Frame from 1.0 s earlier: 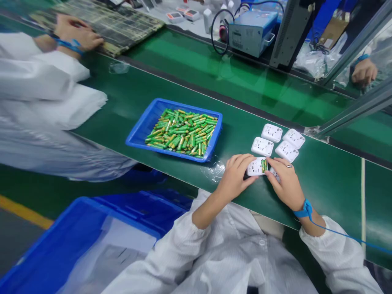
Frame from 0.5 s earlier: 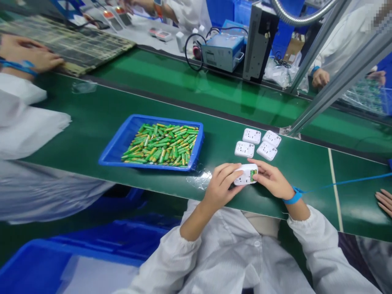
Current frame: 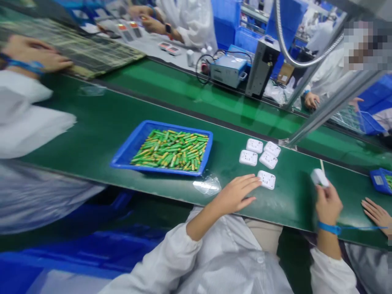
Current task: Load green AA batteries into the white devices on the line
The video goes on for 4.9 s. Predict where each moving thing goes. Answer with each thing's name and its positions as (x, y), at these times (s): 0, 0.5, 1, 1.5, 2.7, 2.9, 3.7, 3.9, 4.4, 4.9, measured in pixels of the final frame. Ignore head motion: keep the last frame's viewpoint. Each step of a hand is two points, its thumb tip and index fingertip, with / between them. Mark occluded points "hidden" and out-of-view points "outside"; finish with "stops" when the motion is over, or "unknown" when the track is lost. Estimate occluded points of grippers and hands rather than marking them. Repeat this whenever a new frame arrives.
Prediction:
pair of green AA batteries: hidden hidden hidden hidden (276, 172) (273, 174) (268, 173) (265, 172) (271, 177) (269, 178)
left hand: (256, 197)/(263, 183) (257, 196)/(261, 184) (256, 193)/(260, 184) (255, 191)/(260, 183) (261, 186)/(268, 178) (261, 184)/(262, 174) (261, 185)/(261, 175) (259, 184)/(260, 174) (260, 186)/(263, 178) (260, 187)/(263, 179)
right hand: (319, 185)/(321, 181) (286, 162)/(286, 152) (183, 153)/(180, 150) (183, 156)/(176, 155) (278, 173)/(276, 171) (275, 176)/(272, 175) (273, 179)/(263, 174) (273, 180)/(262, 175) (274, 174)/(273, 173) (271, 180)/(265, 176)

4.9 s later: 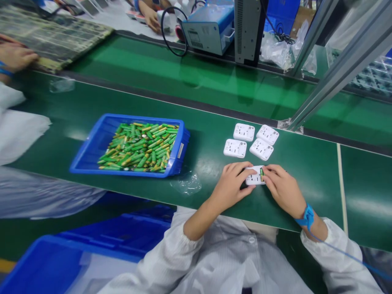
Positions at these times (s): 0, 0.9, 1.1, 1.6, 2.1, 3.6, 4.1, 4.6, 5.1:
white device with orange-trimmed screen: (255, 175) (256, 196) (260, 197) (357, 175) (356, 188) hidden hidden hidden hidden
white device with orange-trimmed screen: (235, 148) (235, 148) (235, 148) (235, 148) (240, 150) hidden (241, 153) stops
pair of green AA batteries: (262, 175) (268, 184) (275, 181) hidden hidden hidden hidden hidden hidden
pair of green AA batteries: hidden hidden hidden hidden hidden (150, 136) (260, 152) (253, 154) (252, 157)
left hand: (252, 185)/(256, 174) (255, 194)/(258, 179) (261, 197)/(269, 176) (241, 154)/(247, 139) (242, 160)/(248, 137) unknown
right hand: (264, 177)/(258, 172) (266, 187)/(259, 177) (267, 188)/(266, 173) (350, 180)/(351, 166) (258, 151)/(262, 129) (146, 142)/(148, 141) (257, 155)/(257, 154) (251, 157)/(249, 153) (251, 160)/(248, 155)

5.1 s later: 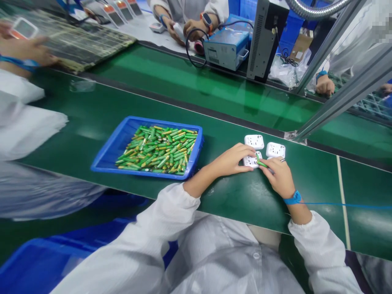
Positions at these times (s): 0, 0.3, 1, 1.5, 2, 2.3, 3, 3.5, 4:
white device with orange-trimmed screen: (252, 160) (252, 160) (253, 167) (252, 166) (252, 166) (252, 166) (265, 171) (307, 162) (339, 178)
white device with orange-trimmed screen: (254, 142) (254, 142) (254, 142) (254, 142) (254, 142) (254, 142) (254, 142) (256, 145) (258, 151)
left hand: (254, 170)/(258, 159) (254, 170)/(257, 159) (251, 175)/(258, 165) (250, 178)/(257, 167) (250, 177)/(255, 168) (250, 178)/(257, 162) (255, 178)/(262, 163) (252, 157)/(260, 142) (252, 159)/(258, 153)
right hand: (260, 166)/(257, 162) (260, 168)/(256, 161) (259, 168)/(256, 162) (264, 164)/(263, 158) (258, 169)/(255, 161) (257, 173)/(255, 163) (258, 171)/(257, 166) (302, 168)/(303, 157) (325, 179)/(330, 164)

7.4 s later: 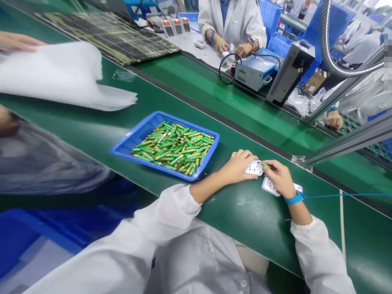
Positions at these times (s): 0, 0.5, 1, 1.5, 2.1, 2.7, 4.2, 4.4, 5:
white device with orange-trimmed screen: (254, 167) (255, 169) (254, 170) (255, 169) (255, 169) (255, 168) hidden (360, 229) (360, 229)
white device with orange-trimmed screen: (296, 189) (296, 189) (296, 189) (296, 189) (296, 189) (296, 189) (296, 189) (287, 194) (273, 184)
left hand: (256, 178)/(258, 161) (256, 178)/(259, 162) (257, 178)/(259, 162) (258, 178)/(258, 163) (257, 178)/(258, 163) (256, 179)/(257, 163) (263, 202)/(273, 201) (262, 196)/(270, 194) (261, 166)/(265, 151)
right hand: (263, 166)/(260, 164) (264, 166)/(261, 162) (263, 165)/(262, 164) (264, 173)/(257, 168) (259, 175)/(260, 163) (262, 181)/(253, 172) unknown

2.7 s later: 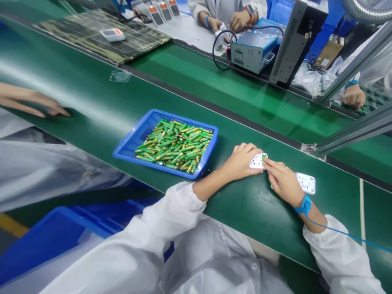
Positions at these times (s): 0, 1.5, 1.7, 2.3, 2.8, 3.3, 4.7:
white device with orange-trimmed screen: (258, 161) hidden (385, 225) (385, 225) (385, 225) (385, 225) hidden
white device with orange-trimmed screen: hidden (280, 184) (279, 182) hidden hidden hidden (259, 166)
white device with orange-trimmed screen: (306, 183) (306, 183) (300, 183) (282, 176) stops
green AA battery: hidden hidden hidden hidden hidden (222, 152) (266, 163)
left hand: (262, 172)/(262, 155) (270, 195)/(280, 194) (269, 190)/(277, 187) (266, 158)/(269, 141) (236, 131)/(236, 127) (264, 162)/(262, 151) (263, 176)/(265, 157)

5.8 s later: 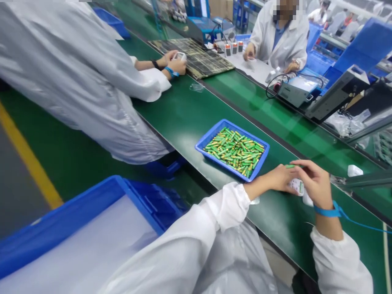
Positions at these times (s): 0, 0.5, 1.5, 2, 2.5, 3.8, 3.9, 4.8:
white device with orange-trimmed screen: (296, 186) (294, 184) (308, 190) (317, 206) outside outside outside hidden
white device: (355, 171) (355, 171) (355, 171) (355, 171) (355, 171) (316, 172) (308, 178) (301, 202)
white device: hidden hidden outside outside outside outside outside (346, 234)
green AA battery: (301, 187) (299, 186) (307, 191) (317, 206) hidden hidden hidden hidden
green AA battery: (290, 167) (302, 186) (310, 193) (319, 208) hidden hidden hidden hidden
left hand: (300, 191)/(303, 178) (295, 192)/(299, 177) (297, 196)/(307, 184) (303, 207)/(316, 200) (304, 177)/(309, 171) (303, 171)/(306, 160) (296, 175)/(298, 164) (291, 200)/(297, 186)
right hand: (293, 168)/(289, 164) (304, 185)/(301, 183) (303, 193)/(303, 179) (316, 210)/(310, 196) outside (357, 201)/(374, 193) (351, 207)/(361, 195) (306, 204)/(310, 188)

